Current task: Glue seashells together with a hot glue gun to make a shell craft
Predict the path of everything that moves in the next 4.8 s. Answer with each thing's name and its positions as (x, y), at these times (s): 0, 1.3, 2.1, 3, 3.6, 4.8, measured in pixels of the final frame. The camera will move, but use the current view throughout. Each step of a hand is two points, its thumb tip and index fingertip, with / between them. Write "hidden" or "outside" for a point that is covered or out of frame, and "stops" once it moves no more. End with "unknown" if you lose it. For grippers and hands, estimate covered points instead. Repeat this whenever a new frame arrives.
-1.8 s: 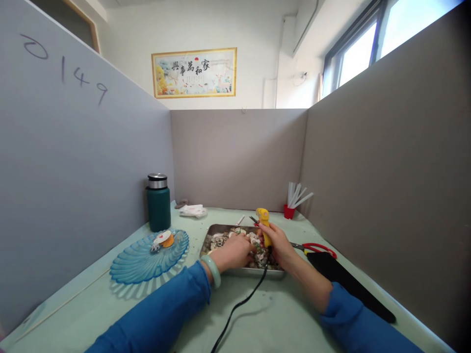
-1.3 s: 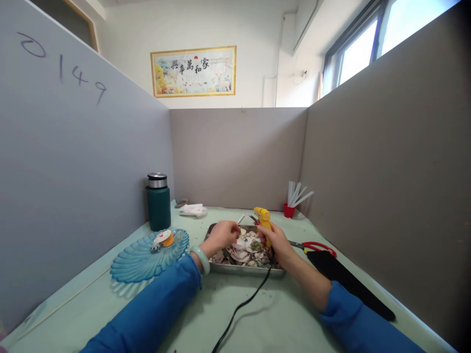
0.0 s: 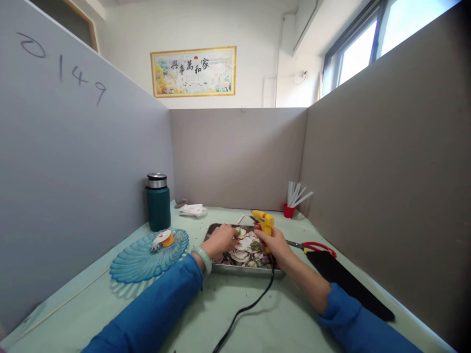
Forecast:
small brownish seashell: hidden hidden (242, 237) (248, 233) (245, 231) (233, 225)
left hand: (236, 242)/(237, 240) (248, 255)/(251, 255) (240, 240)/(246, 238) (251, 235)/(247, 230) (245, 230)/(245, 232) (231, 223)/(232, 222)
right hand: (255, 230)/(256, 228) (253, 230)/(254, 228) (254, 230)/(255, 228) (253, 233)/(255, 227) (254, 229)/(255, 228) (248, 240)/(250, 241)

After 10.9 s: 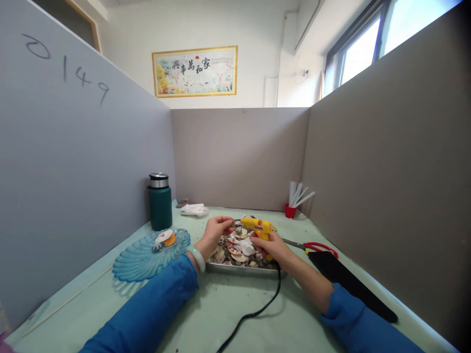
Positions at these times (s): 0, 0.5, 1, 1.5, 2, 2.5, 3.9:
yellow hot glue gun: (263, 229) (262, 229) (261, 230) (257, 233) (246, 248) stops
small brownish seashell: (235, 224) (235, 224) (235, 223) (231, 221) (232, 220) (236, 223) (245, 221)
greenish-grey seashell: hidden hidden hidden hidden hidden (256, 242) (250, 220)
left hand: (235, 221)/(233, 221) (236, 222)/(234, 221) (236, 222)/(234, 221) (232, 219)/(229, 219) (233, 219)/(230, 219) (237, 221)/(234, 221) (242, 228)/(248, 226)
right hand: (250, 238)/(252, 239) (250, 239)/(252, 241) (250, 239)/(252, 240) (250, 239)/(253, 239) (256, 231)/(257, 236) (259, 244)/(253, 238) (255, 221)/(249, 225)

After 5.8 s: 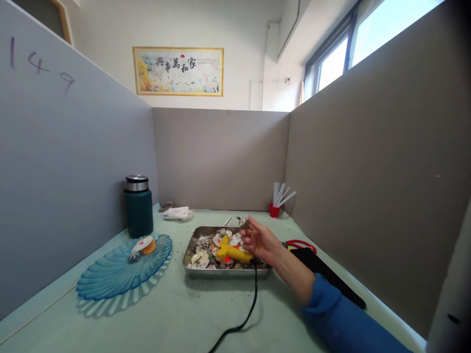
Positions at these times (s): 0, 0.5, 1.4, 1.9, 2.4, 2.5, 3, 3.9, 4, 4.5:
yellow hot glue gun: (230, 252) (230, 252) (230, 252) (230, 252) (238, 237) (237, 240) (234, 241) (234, 241) (234, 241) hidden
small brownish seashell: (244, 224) (244, 224) (234, 222) (223, 223) (218, 224) (219, 227) (224, 232) (230, 235) stops
greenish-grey seashell: (247, 225) (246, 225) (236, 222) (225, 224) (219, 225) (221, 227) (225, 233) (231, 236) stops
right hand: (248, 217)/(247, 229) (247, 217)/(244, 228) (233, 225)/(234, 226) (232, 237)/(237, 237) (241, 245)/(248, 241) (242, 248)/(249, 243) (228, 234)/(226, 230) (235, 236)/(233, 237) stops

